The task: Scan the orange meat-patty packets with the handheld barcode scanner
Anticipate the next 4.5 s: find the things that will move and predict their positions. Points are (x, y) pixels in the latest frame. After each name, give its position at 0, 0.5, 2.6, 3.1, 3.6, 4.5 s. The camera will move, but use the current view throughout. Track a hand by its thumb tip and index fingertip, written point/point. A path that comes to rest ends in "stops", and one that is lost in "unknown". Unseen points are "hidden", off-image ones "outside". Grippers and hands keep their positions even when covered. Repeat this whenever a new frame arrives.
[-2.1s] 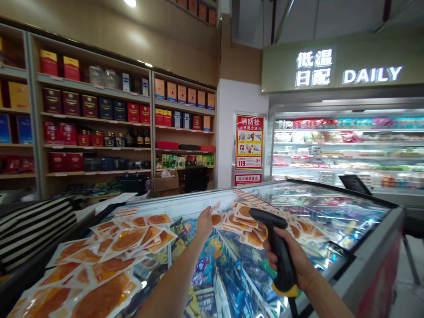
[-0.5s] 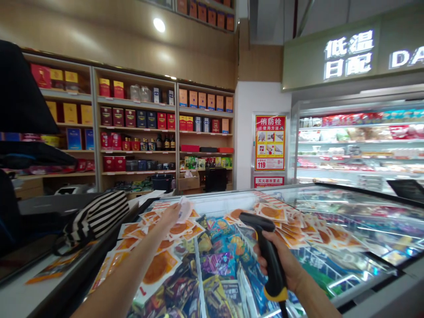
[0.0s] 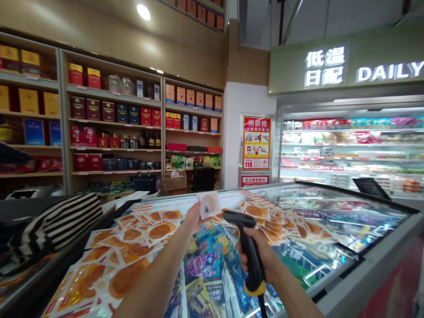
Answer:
black and yellow barcode scanner: (249, 247) (264, 241) (231, 259) (270, 241) (190, 249) (99, 280)
orange meat-patty packet: hidden hidden (181, 219) (243, 242) (238, 242) (238, 242)
orange meat-patty packet: hidden hidden hidden hidden (160, 235) (172, 230)
right hand: (245, 229)/(237, 238) (257, 225)/(251, 232) (226, 238)/(219, 248) (265, 227)/(262, 235) (185, 235)/(183, 239) (175, 237)/(172, 232)

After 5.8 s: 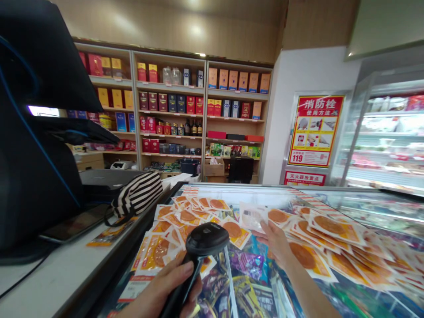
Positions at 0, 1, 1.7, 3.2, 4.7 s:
black and yellow barcode scanner: (194, 267) (185, 265) (204, 237) (216, 232) (194, 226)
orange meat-patty packet: (253, 217) (299, 251) (305, 252) hidden hidden
left hand: (194, 260)/(202, 270) (193, 251)/(196, 273) (206, 216)/(216, 233) (223, 215)/(226, 230) (198, 211)/(204, 226)
right hand: (260, 221)/(256, 219) (302, 251)/(292, 240) (242, 239)/(242, 222) unknown

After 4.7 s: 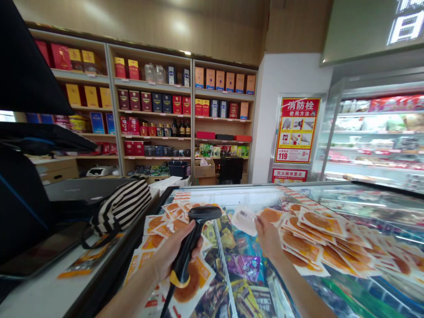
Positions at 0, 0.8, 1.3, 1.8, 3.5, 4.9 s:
black and yellow barcode scanner: (191, 240) (202, 253) (198, 244) (185, 240) (201, 251) (177, 269)
orange meat-patty packet: (246, 220) (259, 225) (285, 226) (291, 250) hidden hidden
left hand: (194, 223)/(201, 238) (208, 235)/(209, 250) (204, 227)/(206, 241) (192, 220)/(195, 238) (206, 232)/(211, 246) (184, 250)/(195, 254)
right hand: (255, 222)/(252, 222) (270, 224)/(266, 226) (291, 228)/(285, 220) (287, 240)/(284, 233) unknown

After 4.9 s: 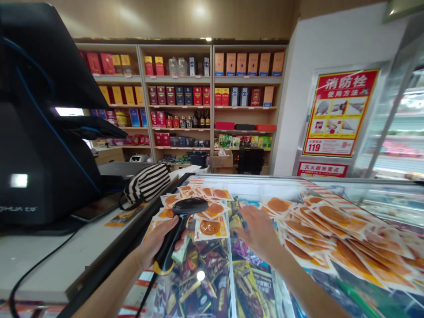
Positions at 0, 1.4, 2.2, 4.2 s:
black and yellow barcode scanner: (176, 231) (167, 218) (182, 243) (161, 229)
orange meat-patty packet: (211, 228) (214, 215) (256, 210) hidden
left hand: (182, 218)/(193, 224) (168, 204)/(186, 213) (188, 221)/(202, 230) (163, 212)/(177, 228)
right hand: (240, 229)/(241, 212) (231, 219)/(228, 218) (269, 206)/(268, 205) (227, 210)/(223, 211)

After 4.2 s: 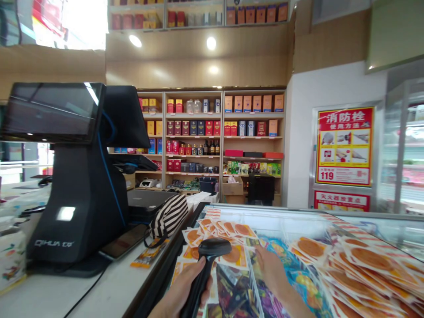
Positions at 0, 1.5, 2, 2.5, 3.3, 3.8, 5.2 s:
black and yellow barcode scanner: (203, 274) (226, 291) (234, 299) (235, 306) (213, 291) (193, 285) (183, 307)
orange meat-patty packet: (234, 255) (284, 232) (280, 239) (278, 245) (298, 232) (321, 253) hidden
orange meat-patty packet: hidden hidden hidden hidden hidden (234, 260) (252, 254)
left hand: (205, 253)/(217, 273) (232, 268)/(239, 286) (240, 279)/(243, 297) (240, 286)/(244, 306) (221, 271)/(222, 289) (203, 260)/(208, 280) (194, 280)/(197, 306)
right hand: (258, 251)/(252, 251) (302, 237)/(295, 231) (297, 237)/(291, 232) (294, 239)/(285, 232) (309, 231)/(302, 223) (324, 259)/(321, 259) (269, 252)/(263, 247)

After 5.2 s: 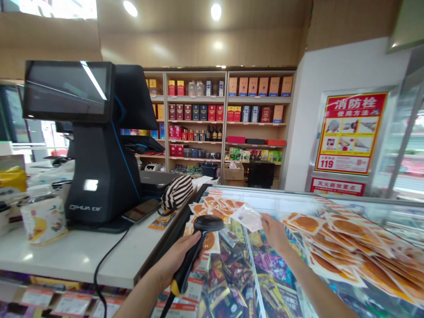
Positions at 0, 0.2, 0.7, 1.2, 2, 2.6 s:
black and yellow barcode scanner: (194, 248) (208, 248) (216, 245) (219, 243) (205, 247) (174, 252)
orange meat-patty packet: (248, 217) (266, 216) (272, 218) (269, 217) (325, 233) hidden
left hand: (202, 232)/(204, 249) (214, 231)/(219, 246) (222, 228)/(227, 243) (223, 226)/(229, 241) (211, 230)/(215, 244) (182, 234)/(185, 253)
right hand: (262, 220)/(258, 217) (278, 221)/(274, 218) (281, 224)/(278, 221) (279, 224)/(275, 220) (328, 228)/(320, 223) unknown

